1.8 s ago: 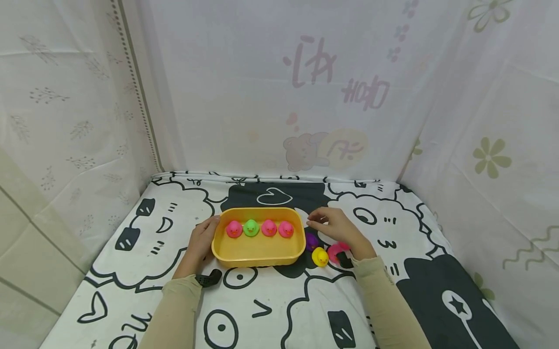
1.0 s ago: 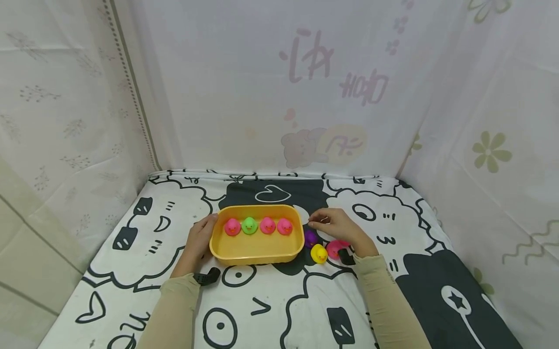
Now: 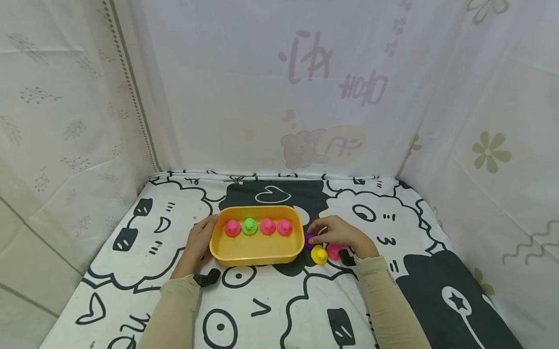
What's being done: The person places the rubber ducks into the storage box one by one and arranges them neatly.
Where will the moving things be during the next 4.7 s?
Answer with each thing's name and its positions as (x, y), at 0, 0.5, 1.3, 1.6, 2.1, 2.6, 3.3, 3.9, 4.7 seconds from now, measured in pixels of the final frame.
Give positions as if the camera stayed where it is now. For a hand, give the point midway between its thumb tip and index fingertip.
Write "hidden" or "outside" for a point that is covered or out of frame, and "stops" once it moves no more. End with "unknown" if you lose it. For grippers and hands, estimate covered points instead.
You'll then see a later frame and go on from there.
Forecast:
purple rubber duck: (309, 240) (311, 241) (310, 241) (310, 240) (309, 238) (309, 236) (310, 230) (310, 221) (292, 222)
right hand: (302, 240) (303, 241) (303, 241) (303, 240) (302, 239) (302, 235) (303, 230) (305, 221) (286, 222)

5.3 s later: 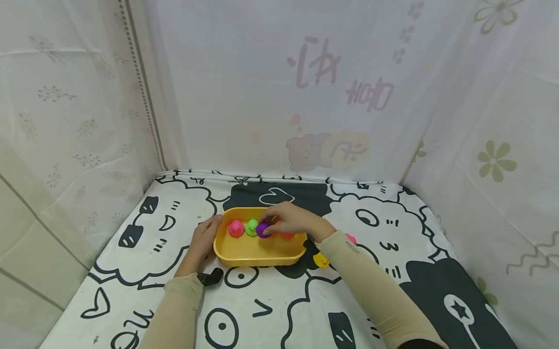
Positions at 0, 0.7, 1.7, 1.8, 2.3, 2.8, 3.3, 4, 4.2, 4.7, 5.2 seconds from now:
purple rubber duck: (263, 230) (240, 245) stops
right hand: (254, 231) (229, 246) (225, 247) (225, 246) (227, 246) (235, 244) (253, 239) (290, 225) (298, 221) (327, 227) (346, 237)

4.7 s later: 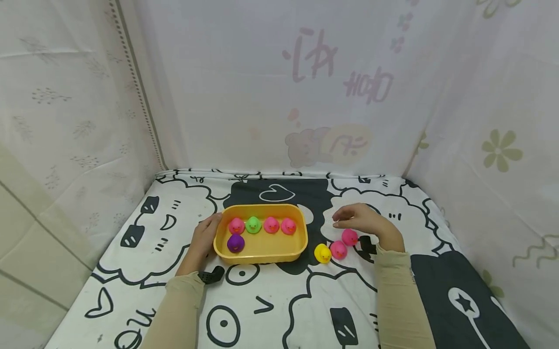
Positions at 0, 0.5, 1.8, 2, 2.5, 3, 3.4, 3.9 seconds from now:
pink rubber duck: (349, 238) (349, 237) (343, 231) (341, 230) (339, 231) (335, 224) (324, 215) (304, 212)
right hand: (328, 223) (347, 232) (339, 229) (337, 228) (333, 230) (330, 223) (319, 215) (298, 212)

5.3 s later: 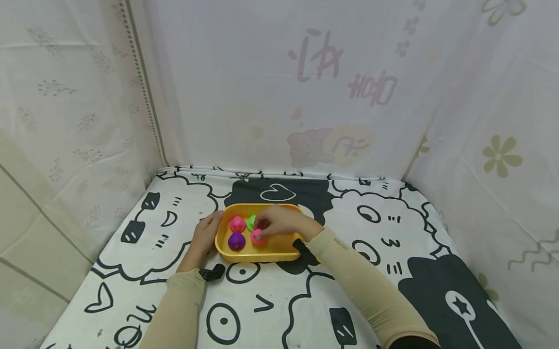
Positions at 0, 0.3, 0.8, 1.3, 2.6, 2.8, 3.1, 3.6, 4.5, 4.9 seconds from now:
right hand: (248, 237) (246, 240) (248, 240) (255, 231) (308, 226) (310, 231) (313, 238) (314, 249) (317, 257) (314, 250)

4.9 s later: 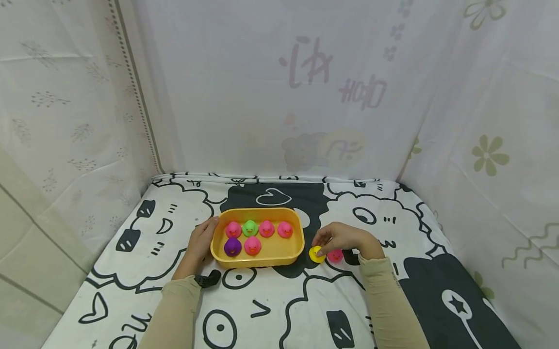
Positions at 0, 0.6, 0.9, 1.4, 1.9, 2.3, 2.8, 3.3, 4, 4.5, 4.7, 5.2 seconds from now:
yellow rubber duck: (316, 254) (315, 249) (312, 243) (309, 234) (307, 225) (285, 229) (273, 238) (268, 247) stops
right hand: (309, 253) (307, 247) (305, 241) (303, 233) (302, 225) (278, 228) (264, 238) (259, 247) (260, 249) (264, 246) (270, 241) (299, 232)

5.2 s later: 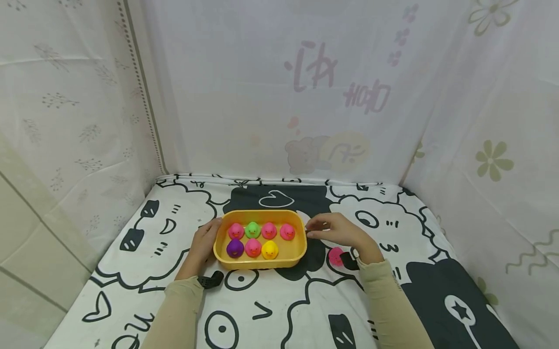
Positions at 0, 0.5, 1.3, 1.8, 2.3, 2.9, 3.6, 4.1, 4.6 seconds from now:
pink rubber duck: (335, 257) (335, 257) (335, 256) (334, 253) (330, 247) (324, 236) (298, 232) (287, 246) (287, 248)
right hand: (301, 234) (332, 250) (331, 257) (329, 254) (325, 245) (319, 233) (292, 231) (277, 244) (276, 248)

